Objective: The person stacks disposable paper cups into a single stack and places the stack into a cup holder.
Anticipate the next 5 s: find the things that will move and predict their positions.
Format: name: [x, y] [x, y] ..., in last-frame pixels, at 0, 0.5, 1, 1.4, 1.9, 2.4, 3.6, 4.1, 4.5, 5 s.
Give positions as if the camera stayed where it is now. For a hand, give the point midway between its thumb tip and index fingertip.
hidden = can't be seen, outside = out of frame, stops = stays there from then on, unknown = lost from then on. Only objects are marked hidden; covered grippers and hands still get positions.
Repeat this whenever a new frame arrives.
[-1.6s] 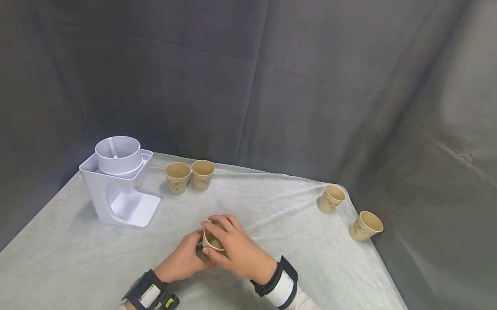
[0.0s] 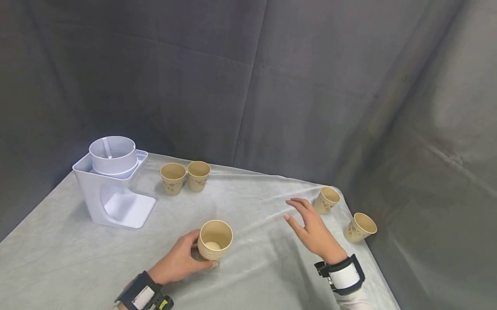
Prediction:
tan printed paper cup: [360, 227] [360, 227] [357, 225] [357, 226] [357, 225] [354, 226] [319, 214] [295, 210] [262, 209] [231, 219]
right hand: [285, 206] [330, 205] [350, 212] [355, 218] [353, 217] [347, 219] [314, 208] [291, 200] [261, 198] [231, 208]

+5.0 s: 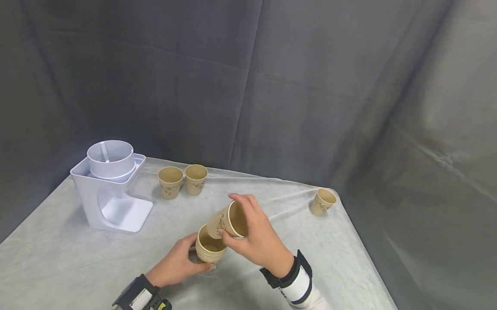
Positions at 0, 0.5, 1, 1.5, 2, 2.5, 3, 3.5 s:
tan printed paper cup: [228, 221] [216, 232] [212, 235] [210, 238] [209, 240] [211, 239] stops
right hand: [228, 210] [214, 221] [208, 225] [204, 228] [202, 231] [208, 225] [246, 213] [281, 201]

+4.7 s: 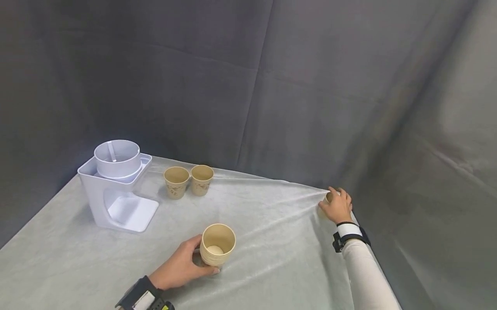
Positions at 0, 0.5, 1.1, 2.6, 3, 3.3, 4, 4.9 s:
tan printed paper cup: [326, 202] [326, 202] [325, 202] [273, 203] [260, 208] [246, 217] [226, 235] [216, 243]
right hand: [322, 193] [322, 194] [317, 195] [269, 190] [258, 194] [246, 202] [219, 223] [206, 235]

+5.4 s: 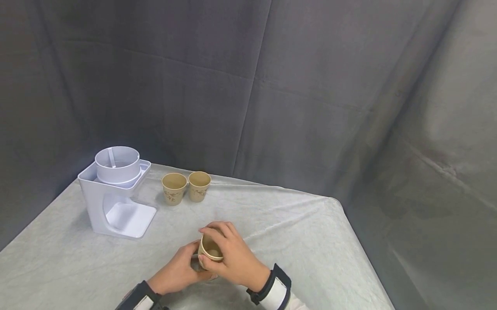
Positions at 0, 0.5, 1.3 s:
left hand: [219, 251] [206, 246] [193, 201]
right hand: [204, 238] [218, 233] [211, 250]

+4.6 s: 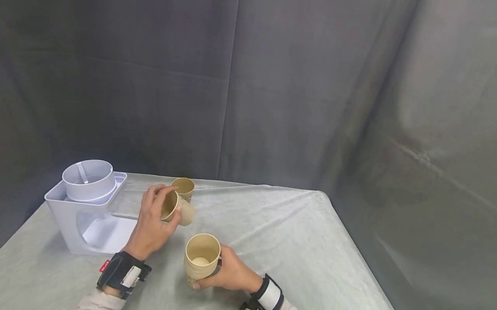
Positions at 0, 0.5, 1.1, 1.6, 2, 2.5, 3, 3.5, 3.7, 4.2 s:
tan printed paper cup: [178, 209] [187, 216] [195, 230] [201, 240] [204, 242] [205, 245] [209, 251] [208, 250] [205, 247] [203, 247]
left hand: [184, 197] [191, 204] [200, 215] [210, 225] [217, 230] [221, 236] [223, 244] [224, 243] [219, 227] [204, 193]

